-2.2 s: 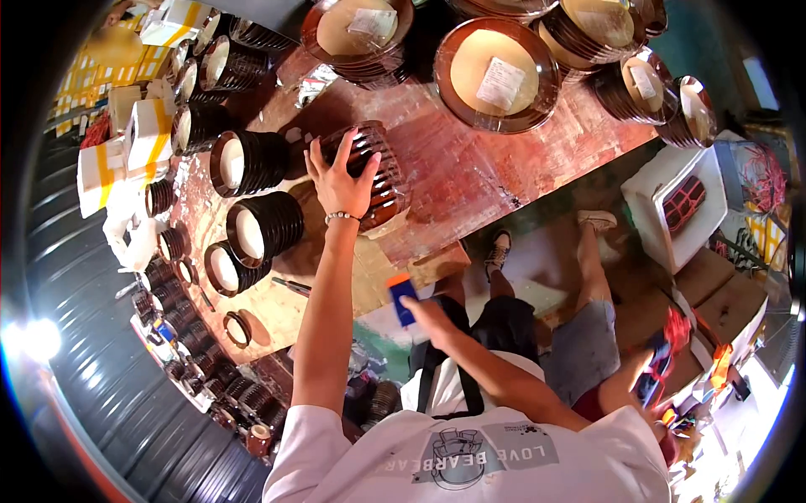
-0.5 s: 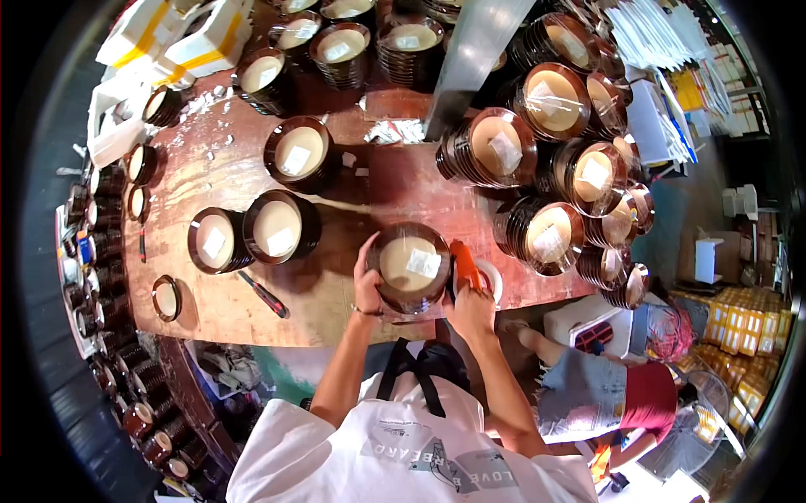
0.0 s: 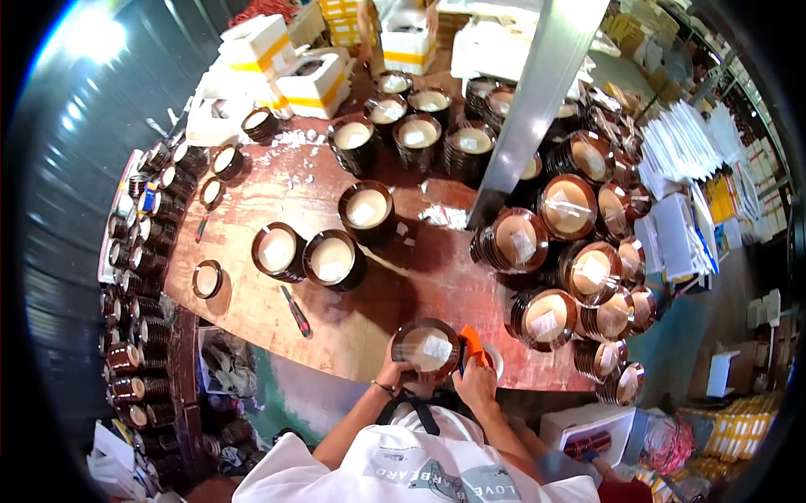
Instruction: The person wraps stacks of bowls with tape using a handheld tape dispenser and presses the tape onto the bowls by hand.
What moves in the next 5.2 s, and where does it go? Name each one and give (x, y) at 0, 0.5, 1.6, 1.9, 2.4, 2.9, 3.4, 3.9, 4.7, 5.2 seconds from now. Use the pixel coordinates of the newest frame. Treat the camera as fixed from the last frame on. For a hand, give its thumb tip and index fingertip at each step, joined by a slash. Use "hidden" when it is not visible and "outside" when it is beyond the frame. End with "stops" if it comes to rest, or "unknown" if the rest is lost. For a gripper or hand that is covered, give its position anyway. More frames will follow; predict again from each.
blue and orange tape dispenser: (479, 352) (468, 377) (476, 388) (473, 398) (478, 404) (461, 364) (418, 349) (428, 403) (416, 385) (387, 280)
stack of brown glazed bowls: (426, 351) (397, 354) (315, 149) (301, 170) (321, 180) stops
left hand: (413, 366)/(401, 334) (385, 372)/(392, 355) (306, 181)/(306, 175) (300, 198)/(300, 190) (321, 200)/(321, 201) (325, 187)/(326, 188) (363, 354)/(373, 334) (390, 418)/(394, 397) (374, 377)/(379, 374) (303, 263)/(321, 262)
right hand: (457, 367)/(471, 364) (464, 389)/(474, 384) (473, 396)/(478, 396) (473, 401)/(479, 403) (487, 409)/(479, 418) (458, 379)/(460, 368) (456, 396)/(430, 357) (449, 452)/(418, 394) (431, 418)/(414, 379) (376, 281)/(379, 278)

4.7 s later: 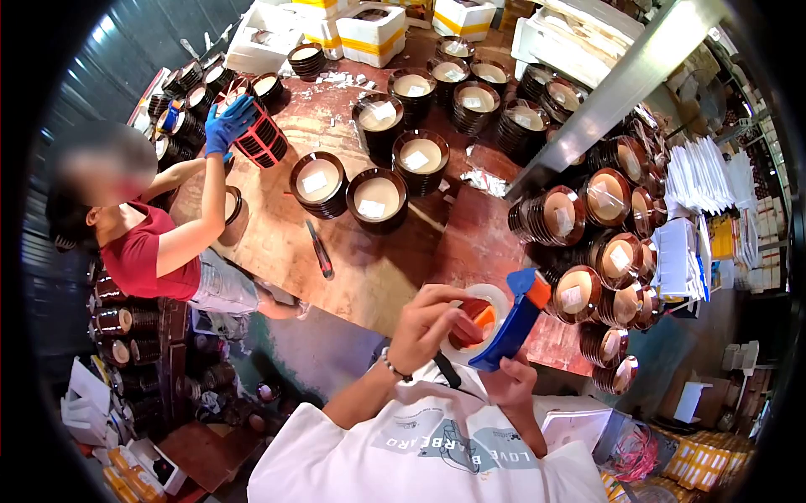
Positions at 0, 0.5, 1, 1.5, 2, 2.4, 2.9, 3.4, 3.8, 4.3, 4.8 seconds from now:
blue and orange tape dispenser: (496, 322) (431, 230) (428, 208) (425, 217) (435, 260) (466, 286) (503, 327) (497, 328) (537, 358) (513, 337) (508, 341)
stack of brown glazed bowls: (378, 200) (378, 199) (382, 208) (383, 218) (394, 252) (419, 273) (467, 307) (464, 308) (477, 301) stops
left hand: (457, 310)/(460, 309) (345, 198)/(362, 201) (350, 212)/(360, 206) (355, 213)/(366, 210) (366, 221)/(377, 219) (396, 236)/(409, 234) (450, 270)/(462, 271) (450, 271)/(460, 272) (467, 304)/(468, 291) (510, 341)/(502, 322) (498, 338)/(497, 316)
right hand: (506, 357)/(487, 318) (420, 229)/(421, 227) (416, 210)/(414, 212) (424, 220)/(417, 222) (420, 266)/(416, 261) (449, 292)/(443, 288) (482, 336)/(483, 326) (485, 337)/(488, 328) (543, 372)/(540, 356) (526, 357)/(540, 324) (508, 349)/(523, 324)

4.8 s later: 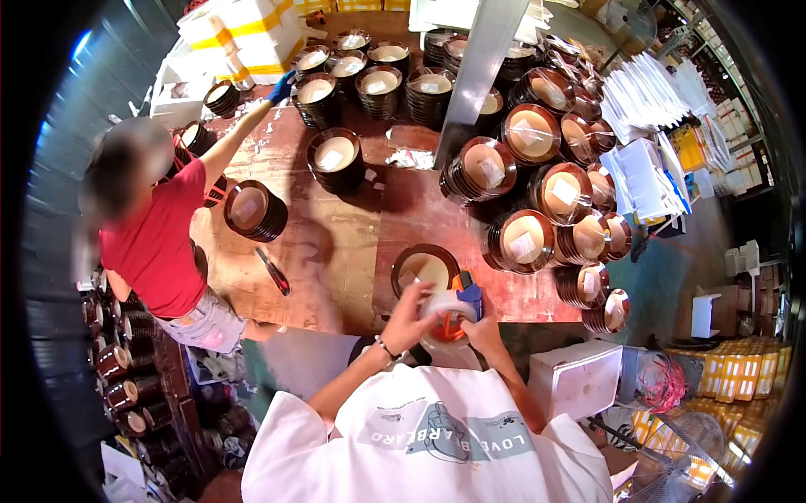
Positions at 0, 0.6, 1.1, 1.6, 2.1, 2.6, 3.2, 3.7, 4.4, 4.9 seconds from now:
blue and orange tape dispenser: (455, 308) (455, 312) (447, 317) (500, 285) (409, 254) (401, 253) (389, 254) (379, 255) (411, 266) (408, 258)
left hand: (440, 308)/(434, 286) (431, 294)/(430, 306) (422, 295)/(419, 304) (309, 233)/(312, 243) (377, 267)/(373, 269) (390, 275)/(388, 271) (392, 278)/(382, 267) (373, 271)/(380, 263) (445, 305)/(456, 287) (448, 303)/(454, 292)
right hand: (459, 317)/(468, 287) (463, 322)/(470, 293) (457, 332)/(463, 300) (520, 294)/(511, 264) (447, 261)/(423, 230) (439, 260)/(415, 231) (426, 258)/(400, 230) (412, 254)/(392, 234) (402, 256)/(407, 237) (396, 256)/(404, 229)

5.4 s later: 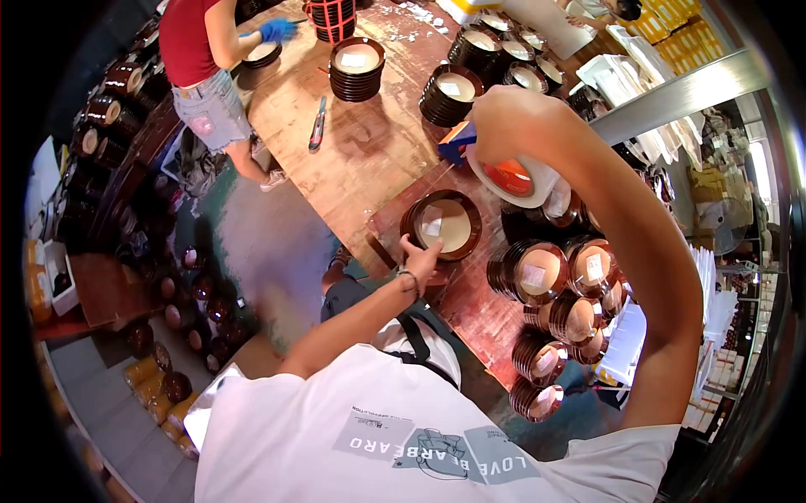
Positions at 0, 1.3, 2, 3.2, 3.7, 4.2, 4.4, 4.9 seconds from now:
blue and orange tape dispenser: (496, 163) (525, 243) (508, 329) (464, 362) (474, 334) (454, 287) (449, 270) (470, 273)
stack of brown glazed bowls: (442, 226) (442, 226) (442, 226) (442, 226) (442, 226) (443, 220) (447, 215) (440, 203)
left hand: (441, 238)/(412, 233) (441, 246)/(449, 227) (436, 260)/(457, 234) (434, 258)/(460, 238) (432, 257)/(459, 238) (430, 246)/(444, 224) (436, 239)/(443, 217) (431, 220)/(437, 196)
right hand: (486, 149)/(501, 137) (530, 251)/(541, 226) (511, 351)/(526, 329) (470, 378)/(465, 368) (476, 340)/(475, 338) (453, 289)/(456, 298) (450, 273)/(452, 281) (472, 278)/(472, 290)

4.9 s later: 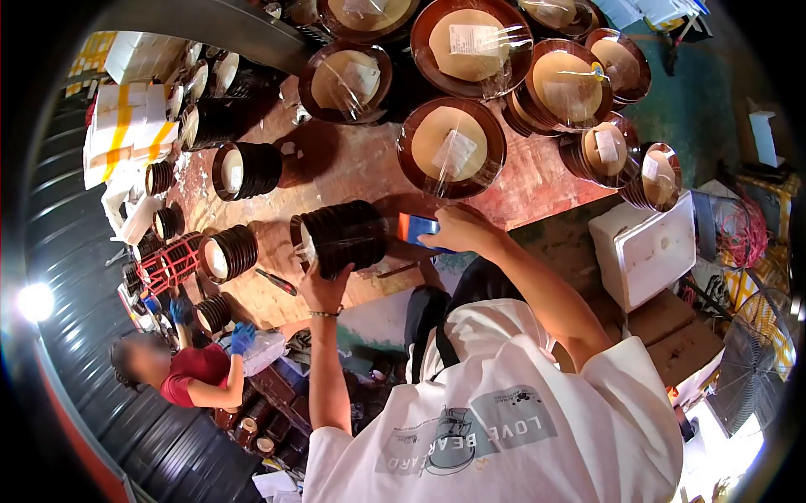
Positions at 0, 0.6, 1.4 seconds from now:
blue and orange tape dispenser: (423, 231) (510, 231) (500, 227)
stack of brown glazed bowls: (338, 239) (369, 239) (358, 242)
left hand: (350, 261)/(327, 247) (400, 258)/(377, 236) (393, 261)/(383, 242)
right hand: (426, 238)/(450, 227) (516, 238)/(529, 229) (504, 236)/(518, 226)

